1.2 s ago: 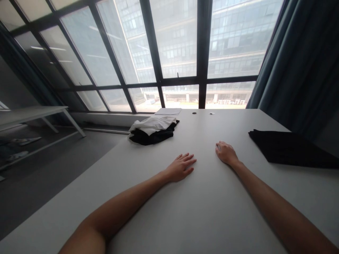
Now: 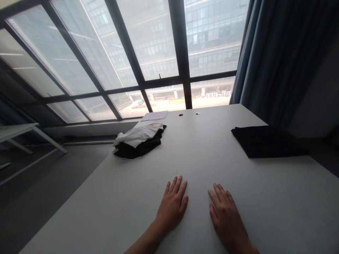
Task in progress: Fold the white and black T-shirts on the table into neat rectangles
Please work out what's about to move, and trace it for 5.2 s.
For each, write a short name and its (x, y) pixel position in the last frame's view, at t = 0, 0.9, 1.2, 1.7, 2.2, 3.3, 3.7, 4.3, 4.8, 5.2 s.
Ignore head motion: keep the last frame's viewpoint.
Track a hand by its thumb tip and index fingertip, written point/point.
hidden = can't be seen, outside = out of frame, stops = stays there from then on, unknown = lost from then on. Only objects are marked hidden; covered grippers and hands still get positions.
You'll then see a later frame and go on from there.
white T-shirt: (139, 133) (139, 133) (139, 133) (141, 134) (144, 134) (160, 157) (165, 157) (187, 156) (185, 155) (186, 153)
left hand: (187, 200)/(188, 184) (187, 199)/(188, 183) (185, 197)/(187, 182) (136, 146)/(133, 141) (138, 142)/(132, 136) (180, 170)/(184, 166) (158, 169)/(160, 163) (166, 190)/(171, 174) (159, 168)/(162, 164) (161, 171)/(163, 169)
right hand: (214, 209)/(208, 194) (213, 205)/(208, 191) (203, 192)/(199, 181) (196, 180)/(193, 172) (196, 179)/(194, 172) (195, 177)/(196, 161) (191, 180)/(187, 180) (227, 158)/(225, 151) (202, 177)/(202, 157) (210, 168)/(207, 156)

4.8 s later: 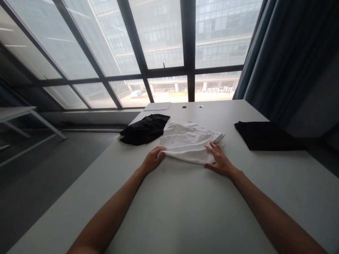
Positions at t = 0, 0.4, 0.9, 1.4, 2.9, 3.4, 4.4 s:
white T-shirt: (190, 143) (190, 141) (190, 139) (195, 145) (188, 153) (187, 153) (192, 129)
left hand: (165, 153)/(167, 150) (167, 155)/(168, 155) (165, 152)/(166, 153) (170, 165)/(175, 162) (172, 157)/(174, 155) (193, 149)/(195, 146) (178, 135)/(180, 132)
right hand: (205, 163)/(206, 145) (213, 156)/(211, 145) (221, 152)/(217, 143) (234, 143)/(230, 134) (214, 152)/(211, 146) (203, 162)/(196, 156) unknown

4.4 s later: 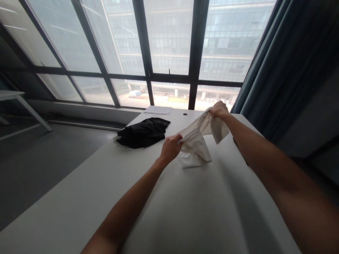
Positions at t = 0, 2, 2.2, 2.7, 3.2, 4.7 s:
white T-shirt: (197, 139) (181, 143) (182, 143) (199, 145) (199, 186) (190, 192)
left hand: (181, 143)/(183, 140) (169, 158)/(171, 150) (167, 153)/(168, 152) (174, 146)/(177, 147) (171, 188)/(178, 182) (187, 148)/(189, 143)

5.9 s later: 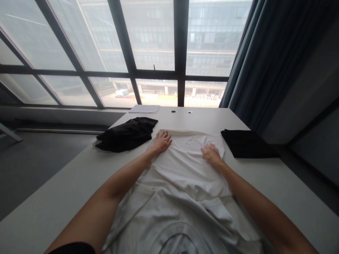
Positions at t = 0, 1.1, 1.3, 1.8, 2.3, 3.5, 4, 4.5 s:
white T-shirt: (183, 183) (184, 180) (183, 180) (183, 175) (186, 173) (189, 174) (189, 173) (190, 187)
left hand: (170, 139)/(171, 135) (174, 141)/(173, 136) (172, 140)/(171, 135) (174, 134)/(174, 130) (164, 138)/(165, 133) (103, 182)/(92, 172) (146, 191)/(151, 178) (153, 193)/(158, 180)
right hand: (203, 148)/(205, 144) (213, 126)/(217, 122) (209, 135)/(211, 132) (204, 139)/(207, 135) (205, 140)/(205, 136) (289, 188)/(285, 185) (229, 194)/(225, 180) (229, 203)/(224, 187)

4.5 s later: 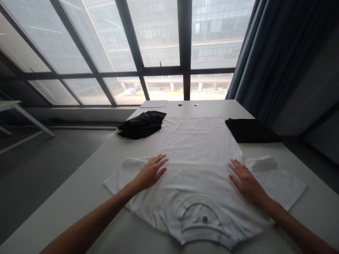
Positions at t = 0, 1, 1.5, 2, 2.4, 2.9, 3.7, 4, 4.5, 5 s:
white T-shirt: (196, 166) (191, 161) (191, 159) (192, 159) (190, 157) (189, 157) (194, 161) stops
left hand: (166, 168)/(169, 159) (154, 127)/(153, 125) (177, 126)/(174, 122) (181, 127)/(179, 124) (182, 122)/(186, 122) (168, 117)/(172, 116) (179, 134)/(186, 134) (172, 153)/(178, 152) (182, 184)/(186, 171) (181, 183)/(184, 170)
right hand: (229, 176)/(226, 165) (230, 146)/(228, 146) (223, 149)/(220, 145) (212, 149)/(212, 142) (201, 129)/(196, 130) (213, 116)/(206, 115) (201, 137)/(194, 137) (214, 151)/(209, 148) (219, 179)/(216, 168) (224, 176)/(222, 165)

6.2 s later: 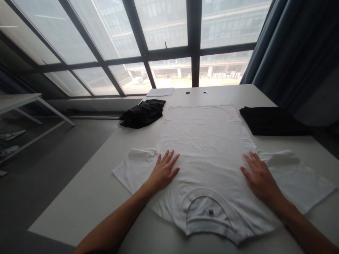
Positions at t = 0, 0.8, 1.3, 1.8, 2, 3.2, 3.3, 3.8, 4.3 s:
left hand: (179, 168)/(179, 155) (179, 169)/(179, 155) (177, 159)/(177, 149) (166, 110)/(170, 110) (165, 106)/(169, 105) (180, 171)/(183, 158) stops
right hand: (243, 168)/(243, 155) (239, 171)/(237, 158) (236, 173)/(234, 160) (235, 173)/(233, 160) (234, 174)/(232, 160) (230, 120)/(222, 121) (230, 112)/(222, 114) (231, 98)/(221, 100) (224, 107)/(216, 107)

